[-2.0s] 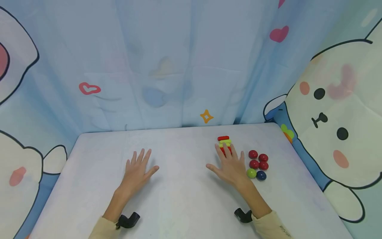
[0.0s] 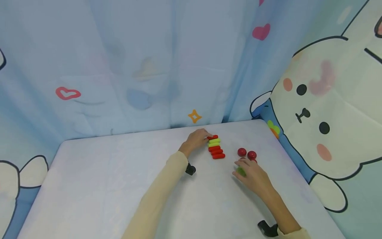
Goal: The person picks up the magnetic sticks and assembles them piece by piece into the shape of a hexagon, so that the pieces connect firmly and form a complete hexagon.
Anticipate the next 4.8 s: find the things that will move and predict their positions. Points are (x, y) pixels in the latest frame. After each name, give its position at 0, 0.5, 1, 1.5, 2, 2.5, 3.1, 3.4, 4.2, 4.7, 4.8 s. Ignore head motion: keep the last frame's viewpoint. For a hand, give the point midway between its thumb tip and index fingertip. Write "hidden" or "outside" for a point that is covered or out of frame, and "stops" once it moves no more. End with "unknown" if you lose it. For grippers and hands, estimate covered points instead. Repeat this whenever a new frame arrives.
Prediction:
red magnetic stick: (213, 137) (212, 136) (205, 135) (202, 135) (193, 130) (164, 152) (160, 157) (160, 158) (159, 165) stops
green magnetic ball: (241, 172) (241, 172) (240, 172) (236, 172) (231, 171) (205, 159) (182, 147) (177, 152) (172, 157) stops
left hand: (220, 138) (221, 136) (214, 135) (212, 136) (202, 131) (173, 150) (169, 157) (169, 158) (175, 162) stops
right hand: (244, 168) (246, 169) (246, 171) (244, 172) (238, 170) (214, 157) (193, 146) (188, 150) (183, 155) stops

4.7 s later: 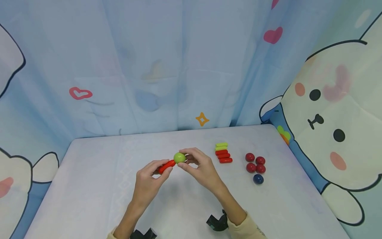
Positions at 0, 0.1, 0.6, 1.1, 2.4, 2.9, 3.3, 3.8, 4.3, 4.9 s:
red magnetic stick: (167, 166) (167, 166) (164, 167) (160, 170) (153, 174) stops
green magnetic ball: (180, 158) (180, 158) (177, 160) (174, 164) (163, 170) (162, 169) stops
red magnetic stick: (226, 161) (226, 161) (226, 161) (226, 161) (226, 161) (225, 160) (225, 160) (227, 163) (224, 164) (198, 151)
left hand: (183, 164) (183, 164) (181, 164) (182, 165) (180, 171) (178, 167) stops
right hand: (190, 158) (190, 158) (191, 159) (192, 159) (222, 145) (234, 156) (235, 159) (235, 163) (231, 165) (207, 151)

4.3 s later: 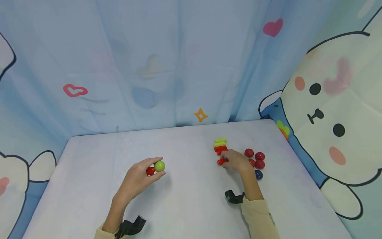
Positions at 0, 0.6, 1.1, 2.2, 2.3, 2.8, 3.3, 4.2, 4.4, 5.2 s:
red magnetic stick: (150, 171) (149, 170) (151, 169) (153, 169) (153, 169) (152, 169) (153, 172) (149, 187) (147, 190) hidden
green magnetic ball: (159, 167) (159, 166) (161, 165) (162, 162) (162, 162) (161, 162) (161, 164) (154, 167) (151, 170) (148, 169)
red magnetic stick: (223, 161) (196, 148) (183, 158) (177, 162) (177, 162) (176, 162) (174, 162) (166, 159) (162, 161) (160, 162)
right hand: (230, 162) (205, 148) (193, 156) (187, 160) stops

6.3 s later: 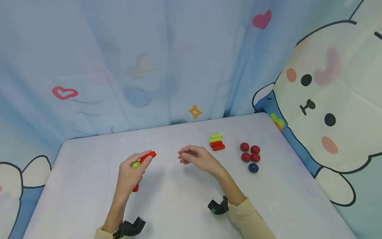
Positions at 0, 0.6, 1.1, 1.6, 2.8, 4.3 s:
red magnetic stick: (136, 185) (138, 185) (139, 185) (141, 186) (141, 187) (145, 188)
green magnetic ball: (135, 165) (137, 165) (138, 165) (140, 166) (142, 166) (146, 167)
red magnetic stick: (148, 157) (149, 157) (150, 157) (153, 158) (154, 159) (159, 161)
dark red magnetic ball: (244, 147) (244, 147) (244, 147) (244, 147) (214, 133) (170, 156)
left hand: (164, 154) (164, 154) (165, 154) (168, 155) (169, 156) (174, 159)
right hand: (191, 154) (212, 140) (247, 130) (251, 141) (224, 129) (181, 153)

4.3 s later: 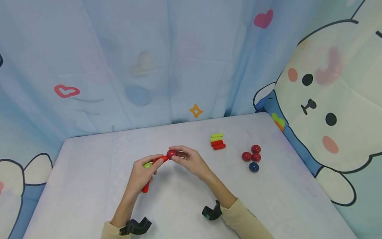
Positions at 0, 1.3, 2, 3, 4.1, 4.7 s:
red magnetic stick: (146, 187) (150, 189) (155, 189) (153, 189) (152, 193) (156, 192)
green magnetic ball: (147, 166) (156, 178) (158, 178) (156, 177) hidden (152, 182)
red magnetic stick: (160, 160) (164, 167) (167, 168) (165, 168) (160, 171) (158, 172)
dark red magnetic ball: (171, 155) (173, 161) (175, 160) (174, 160) (169, 163) (164, 160)
left hand: (175, 158) (178, 163) (181, 163) (177, 162) (179, 162) (175, 159)
right hand: (182, 152) (185, 158) (187, 159) (186, 159) (207, 145) (227, 146)

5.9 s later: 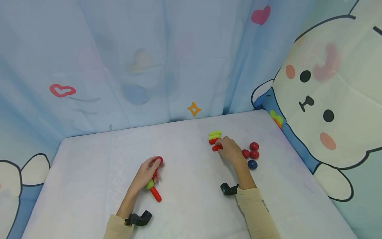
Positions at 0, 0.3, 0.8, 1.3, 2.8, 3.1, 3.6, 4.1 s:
red magnetic stick: (156, 195) (155, 194) (156, 194) (157, 195) (158, 196) (160, 199) (160, 202) (163, 198)
green magnetic ball: (149, 185) (149, 184) (149, 184) (151, 185) (151, 187) (151, 190) stops
dark red magnetic ball: (159, 161) (159, 161) (159, 160) (161, 161) (160, 162) (158, 163) (154, 166) (152, 165)
red magnetic stick: (217, 147) (215, 146) (184, 153) (176, 159) (170, 161) (169, 162) (166, 163) (162, 159)
right hand: (227, 147) (223, 146) (194, 153) (185, 159) (186, 160) (186, 160) (187, 160) (190, 156)

